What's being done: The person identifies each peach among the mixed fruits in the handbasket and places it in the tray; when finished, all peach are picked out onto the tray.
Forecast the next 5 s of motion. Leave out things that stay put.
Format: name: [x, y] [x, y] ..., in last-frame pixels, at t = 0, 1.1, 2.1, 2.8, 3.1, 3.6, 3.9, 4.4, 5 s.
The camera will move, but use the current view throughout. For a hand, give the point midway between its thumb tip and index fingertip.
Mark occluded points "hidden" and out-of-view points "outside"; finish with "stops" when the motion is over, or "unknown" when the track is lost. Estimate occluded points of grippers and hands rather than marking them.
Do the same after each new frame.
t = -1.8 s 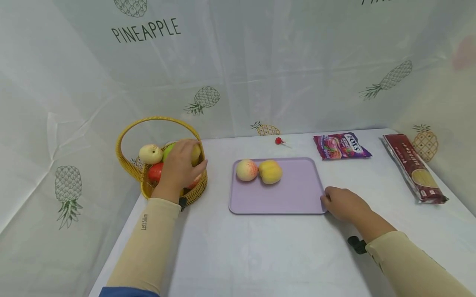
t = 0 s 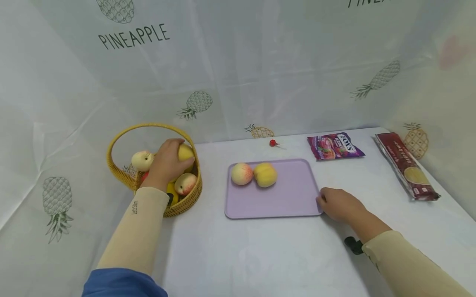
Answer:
yellow peach with red blush: [184, 154] [181, 155] [187, 156] [198, 155] [206, 154] [224, 154] [231, 153] [242, 154] [259, 159]
left hand: [186, 149] [182, 152] [190, 156] [202, 154] [210, 154] [229, 153] [237, 153] [248, 155] [265, 160]

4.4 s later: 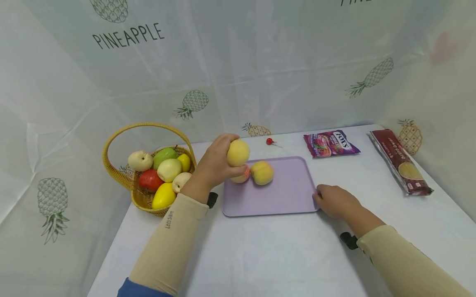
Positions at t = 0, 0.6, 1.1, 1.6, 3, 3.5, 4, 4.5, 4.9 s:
yellow peach with red blush: [238, 153] [255, 157] [271, 162] [279, 163] [287, 165] [286, 167] [284, 167] stops
left hand: [244, 153] [261, 158] [278, 163] [286, 164] [294, 166] [295, 168] [291, 169] [287, 170] [287, 169]

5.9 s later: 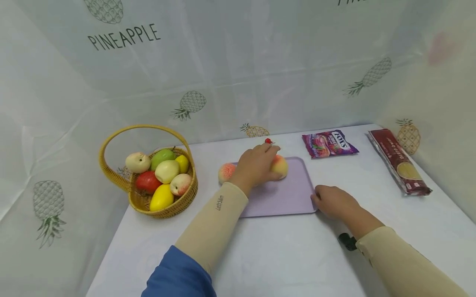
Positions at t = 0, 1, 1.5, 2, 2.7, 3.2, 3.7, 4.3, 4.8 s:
left hand: [283, 163] [269, 163] [251, 165] [232, 170] [211, 175] [194, 176] [180, 177] [180, 185] [181, 184]

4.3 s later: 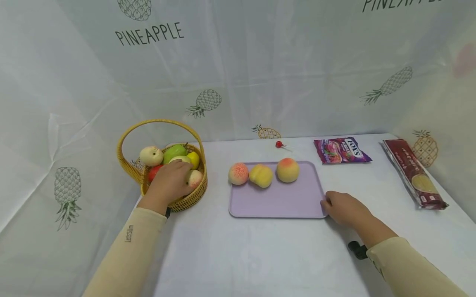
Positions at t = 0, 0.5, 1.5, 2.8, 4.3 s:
cream peach with pink blush: [193, 179] [193, 180] [194, 177] [216, 169] [261, 170]
left hand: [192, 181] [193, 180] [197, 180] [218, 171] [265, 171]

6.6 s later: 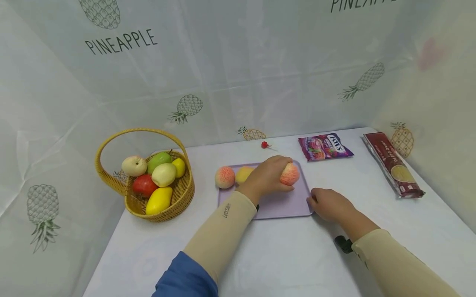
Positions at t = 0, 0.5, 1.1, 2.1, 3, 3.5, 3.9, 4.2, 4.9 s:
cream peach with pink blush: [289, 173] [296, 173] [297, 173] [294, 172] [295, 172] [298, 177] [298, 178] [295, 181] [295, 181]
left hand: [296, 176] [302, 174] [303, 174] [301, 173] [301, 171] [303, 173] [300, 174] [292, 175] [261, 172]

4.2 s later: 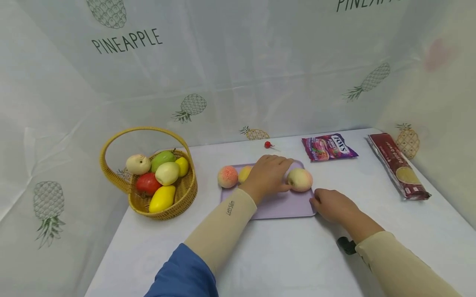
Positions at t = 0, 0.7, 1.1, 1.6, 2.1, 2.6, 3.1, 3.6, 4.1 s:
left hand: [296, 176] [264, 172] [254, 170] [243, 172] [231, 172] [217, 171] [198, 167] [186, 166] [177, 161]

